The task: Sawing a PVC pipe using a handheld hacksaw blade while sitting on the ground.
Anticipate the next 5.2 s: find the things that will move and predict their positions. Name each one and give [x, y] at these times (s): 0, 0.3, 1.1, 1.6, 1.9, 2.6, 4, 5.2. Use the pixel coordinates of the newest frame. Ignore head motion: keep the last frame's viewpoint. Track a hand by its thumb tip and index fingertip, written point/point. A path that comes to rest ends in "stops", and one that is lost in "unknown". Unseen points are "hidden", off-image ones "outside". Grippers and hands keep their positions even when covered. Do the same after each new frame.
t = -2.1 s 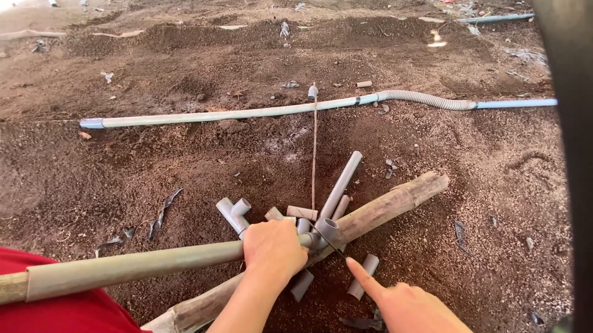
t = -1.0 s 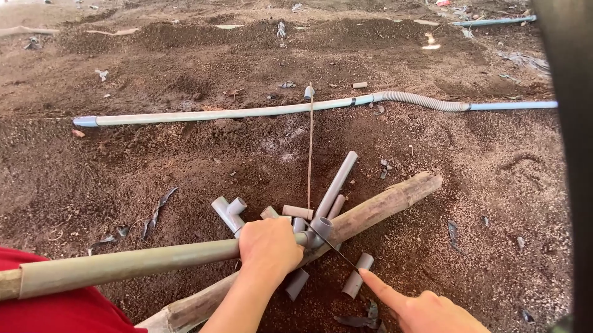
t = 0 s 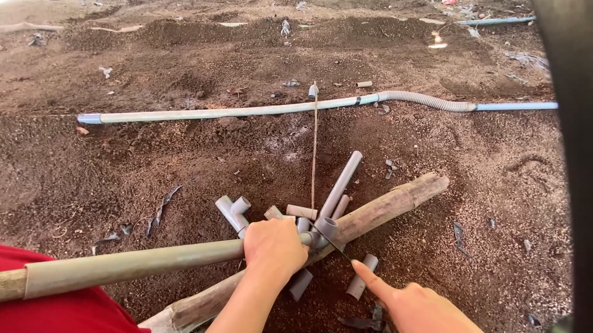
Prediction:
hacksaw blade: [332, 243] [328, 246] [329, 242] [330, 244] [317, 227] [329, 241] [320, 228] [341, 249]
left hand: [299, 245]/[282, 247] [302, 245]/[282, 247] [300, 244]/[279, 244] [299, 244]/[278, 237] [305, 242]/[277, 228] [301, 245]/[281, 239] [309, 248]/[290, 243] [311, 246]/[288, 245]
right hand: [393, 308]/[356, 263] [378, 317]/[346, 273] [387, 309]/[353, 265] [388, 310]/[359, 268] [373, 289]/[347, 252] [395, 312]/[361, 269] [373, 282]/[342, 249] [410, 318]/[380, 274]

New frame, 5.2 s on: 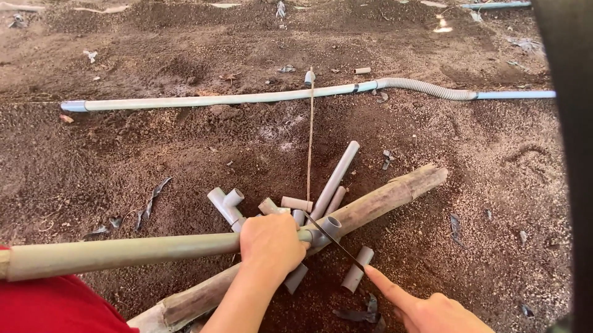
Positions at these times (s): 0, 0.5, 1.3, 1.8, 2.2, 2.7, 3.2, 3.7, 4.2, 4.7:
hacksaw blade: [335, 242] [327, 235] [327, 234] [321, 229] [320, 228] [319, 228] [319, 231] [327, 235] [320, 230] [317, 226]
right hand: [403, 312]/[374, 268] [389, 300]/[359, 261] [390, 301]/[359, 259] [391, 302]/[356, 250] [383, 296]/[353, 251] [379, 292]/[351, 252] [370, 279]/[343, 248] [381, 293]/[355, 258] [370, 289]/[347, 253] [367, 285]/[346, 250]

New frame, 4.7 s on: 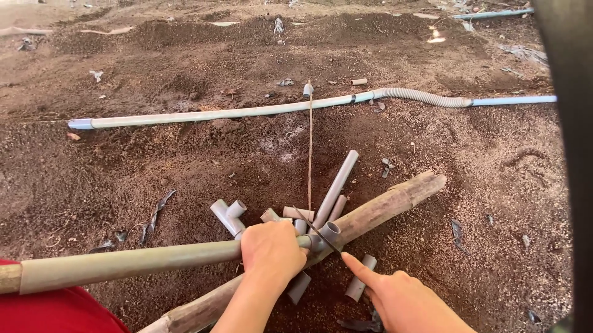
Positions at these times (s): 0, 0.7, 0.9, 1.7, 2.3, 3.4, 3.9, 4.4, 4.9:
hacksaw blade: [320, 233] [333, 245] [321, 234] [332, 244] [331, 246] [319, 247] [317, 243] stops
long gray PVC pipe with tee fitting: [170, 256] [168, 254] [170, 256] [170, 255] [170, 258] [164, 267] [161, 266] [166, 262] [166, 263]
right hand: [371, 292]/[350, 257] [397, 306]/[365, 269] [375, 294]/[349, 259] [396, 307]/[364, 267] [392, 312]/[361, 272] [378, 307]/[344, 270] [376, 306]/[344, 269] [367, 299]/[341, 261] [374, 300]/[344, 265]

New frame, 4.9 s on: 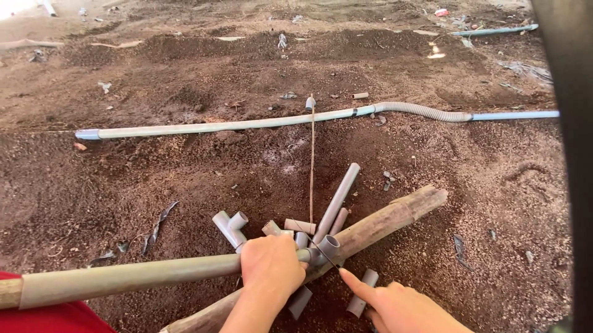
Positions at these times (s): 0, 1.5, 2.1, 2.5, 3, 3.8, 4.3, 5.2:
hacksaw blade: [322, 251] [325, 258] [325, 256] [330, 260] [325, 256] [314, 249] [319, 254] [317, 244]
right hand: [376, 311]/[345, 274] [390, 323]/[352, 285] [381, 319]/[346, 280] [389, 325]/[355, 288] [389, 324]/[350, 282] [383, 313]/[339, 276] [384, 320]/[343, 279] [383, 304]/[343, 266]

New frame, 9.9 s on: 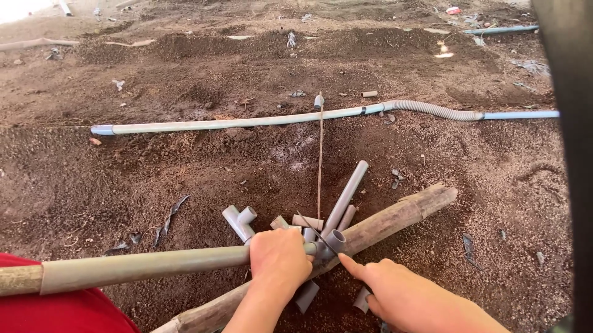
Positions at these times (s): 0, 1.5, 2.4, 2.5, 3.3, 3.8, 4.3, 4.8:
hacksaw blade: [320, 236] [322, 243] [321, 241] [321, 242] [321, 239] [323, 241] [322, 243] [325, 248]
right hand: [382, 300]/[343, 263] [389, 301]/[343, 268] [390, 307]/[344, 269] [392, 307]/[343, 271] [398, 295]/[345, 262] [393, 301]/[350, 265] [391, 306]/[347, 270] [387, 310]/[345, 276]

